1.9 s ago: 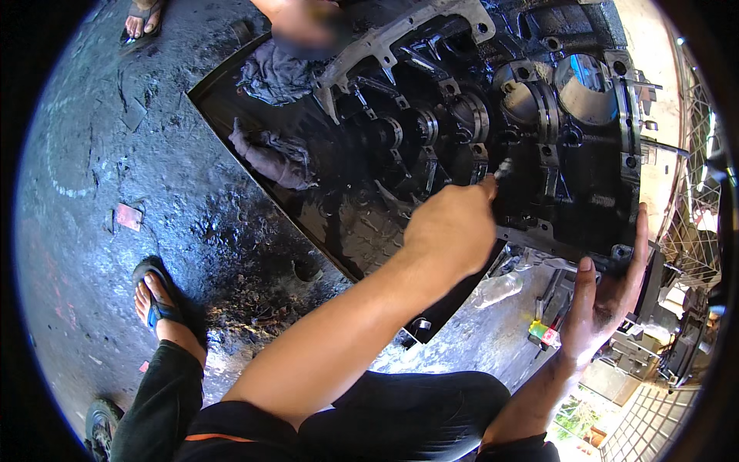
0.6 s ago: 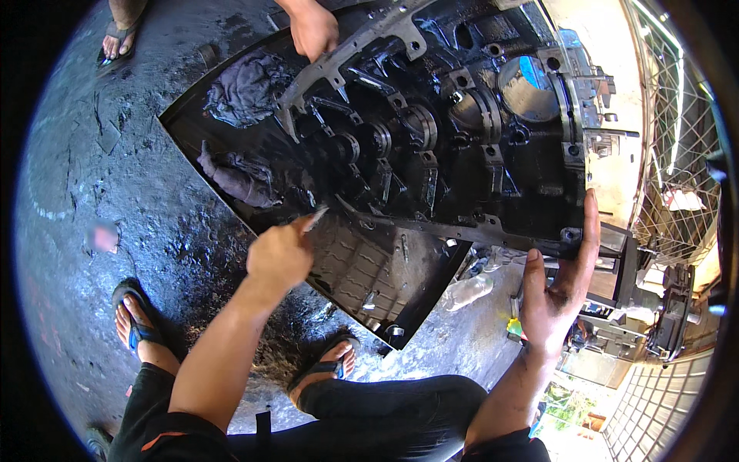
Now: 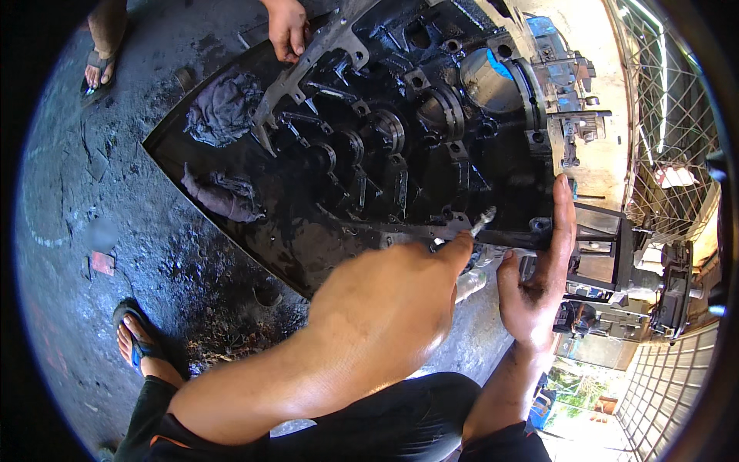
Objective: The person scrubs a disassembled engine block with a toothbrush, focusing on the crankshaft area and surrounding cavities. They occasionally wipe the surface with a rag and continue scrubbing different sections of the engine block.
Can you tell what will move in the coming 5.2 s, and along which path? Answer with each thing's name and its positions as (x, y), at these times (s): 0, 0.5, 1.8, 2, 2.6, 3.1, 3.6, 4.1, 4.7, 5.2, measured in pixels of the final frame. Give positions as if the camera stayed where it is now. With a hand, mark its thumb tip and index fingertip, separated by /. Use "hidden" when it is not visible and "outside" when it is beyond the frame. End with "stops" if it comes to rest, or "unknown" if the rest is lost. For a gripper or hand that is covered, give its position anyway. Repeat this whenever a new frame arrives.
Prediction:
white and blue toothbrush: (476, 229) (506, 240) (510, 211) (518, 203) (517, 225) (473, 221) (481, 188) (266, 207) (462, 150) (453, 89)
left hand: (435, 284)/(452, 247) (452, 296)/(469, 254) (486, 256)/(494, 222) (501, 245)/(513, 212) (495, 279)/(501, 236) (450, 270)/(455, 235) (449, 213)/(456, 199) (257, 213)/(262, 206) (437, 155)/(447, 146) (428, 110)/(437, 97)
right hand: (516, 264)/(559, 185) (513, 267)/(558, 185) (545, 227)/(556, 179) (541, 226)/(555, 179) (561, 234)/(558, 194) (555, 233)/(562, 194) (527, 218)/(546, 182) (510, 222)/(545, 175) (495, 228)/(556, 171) (507, 233)/(539, 170)

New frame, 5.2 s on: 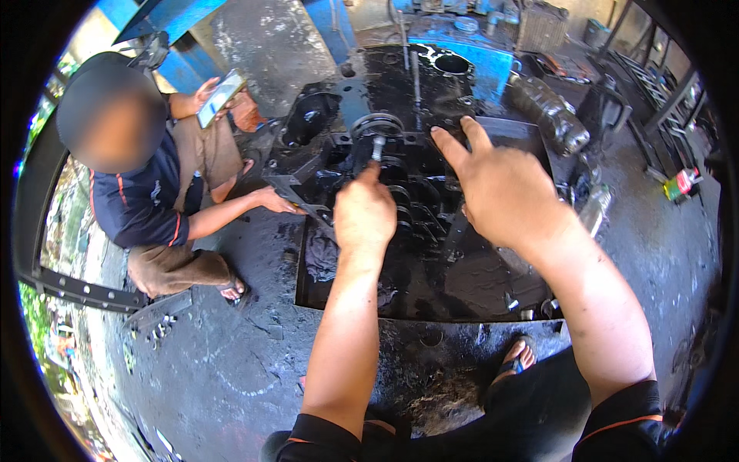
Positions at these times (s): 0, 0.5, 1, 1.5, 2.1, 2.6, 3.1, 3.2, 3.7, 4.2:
white and blue toothbrush: (376, 156) (346, 183) (349, 164) (352, 163) (340, 171) (375, 268) (350, 224) (319, 216) (305, 203) (287, 205)
left hand: (376, 184)/(379, 166) (342, 206)/(338, 189) (352, 188)/(347, 176) (354, 191)/(350, 177) (346, 197)/(339, 186) (376, 292)/(370, 276) (351, 265)/(345, 243) (317, 257)/(313, 233) (294, 241)/(295, 220) (276, 242)/(276, 223)
right hand: (473, 195)/(451, 135) (460, 204)/(441, 114) (465, 201)/(438, 115) (466, 204)/(433, 112) (469, 207)/(433, 121) (471, 204)/(428, 113) (477, 200)/(429, 110) (479, 201)/(431, 112) (469, 193)/(426, 113) (466, 192)/(423, 114)

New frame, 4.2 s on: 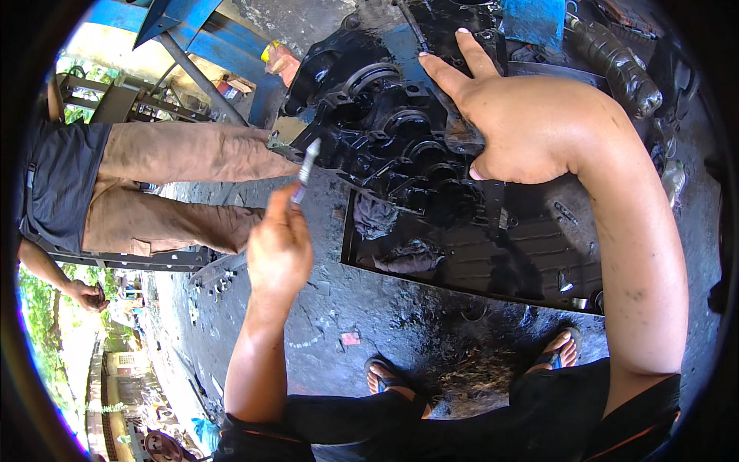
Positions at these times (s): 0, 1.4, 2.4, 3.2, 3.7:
white and blue toothbrush: (305, 172) (347, 180) (363, 182) (394, 202) (376, 194)
left hand: (295, 211)/(295, 192) (343, 215)/(342, 196) (355, 210)/(355, 195) (394, 220)/(392, 205) (376, 220)/(375, 205)
right hand: (499, 156)/(436, 58) (505, 155)/(449, 63) (507, 168)/(451, 67) (465, 171)/(448, 56) (471, 171)/(446, 51)

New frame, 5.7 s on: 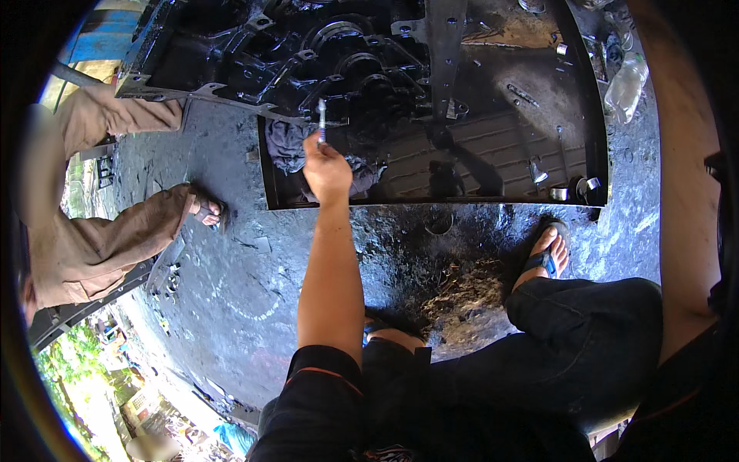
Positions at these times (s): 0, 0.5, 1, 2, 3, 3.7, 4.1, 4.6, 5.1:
white and blue toothbrush: (322, 125) (316, 134) (329, 131) (429, 125) (440, 90) (436, 82) (430, 71) (426, 64) (403, 65)
left hand: (320, 144)/(318, 133) (319, 157)/(314, 145) (328, 152)/(325, 141) (434, 142)/(432, 135) (444, 107)/(444, 99) (443, 104)/(436, 91) (436, 89)/(441, 80) (425, 74)/(425, 63) (416, 80)/(416, 72)

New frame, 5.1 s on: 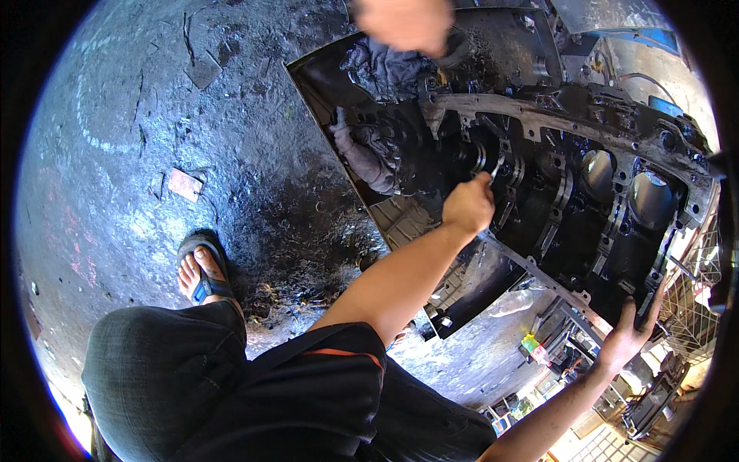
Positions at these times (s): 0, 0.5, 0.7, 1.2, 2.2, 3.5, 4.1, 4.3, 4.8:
white and blue toothbrush: (494, 171) (483, 176) (482, 160) (479, 140) (469, 178) (449, 211) (457, 222) (468, 233) (448, 212)
left hand: (486, 189)/(488, 181) (468, 174)/(474, 168) (461, 174)/(469, 169) (462, 150)/(471, 139) (454, 175)/(457, 172) (442, 224)/(442, 216) (446, 232)/(447, 226) (452, 248)/(459, 237) (436, 228)/(442, 217)
right hand: (632, 302)/(660, 274) (630, 304)/(662, 272) (635, 300)/(663, 271) (627, 287)/(650, 272) (626, 286)/(655, 269) (631, 292)/(661, 267) stops

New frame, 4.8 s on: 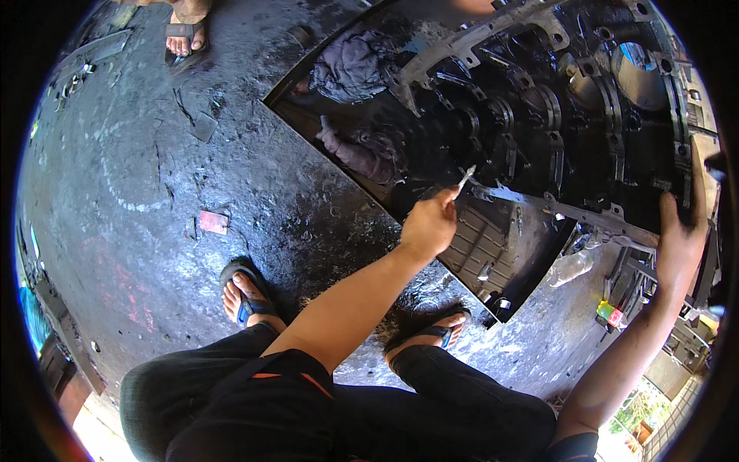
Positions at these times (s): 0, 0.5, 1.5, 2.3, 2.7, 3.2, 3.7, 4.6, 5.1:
white and blue toothbrush: (461, 185) (463, 160) (481, 158) (433, 158) (432, 105) (411, 88) (421, 84) (448, 95) (419, 93)
left hand: (453, 203)/(457, 191) (445, 172)/(454, 163) (471, 172)/(475, 165) (415, 161)/(420, 153) (417, 111)/(422, 99) (405, 101)/(409, 88) (408, 97)/(415, 84) (443, 105)/(442, 98) (411, 105)/(413, 96)

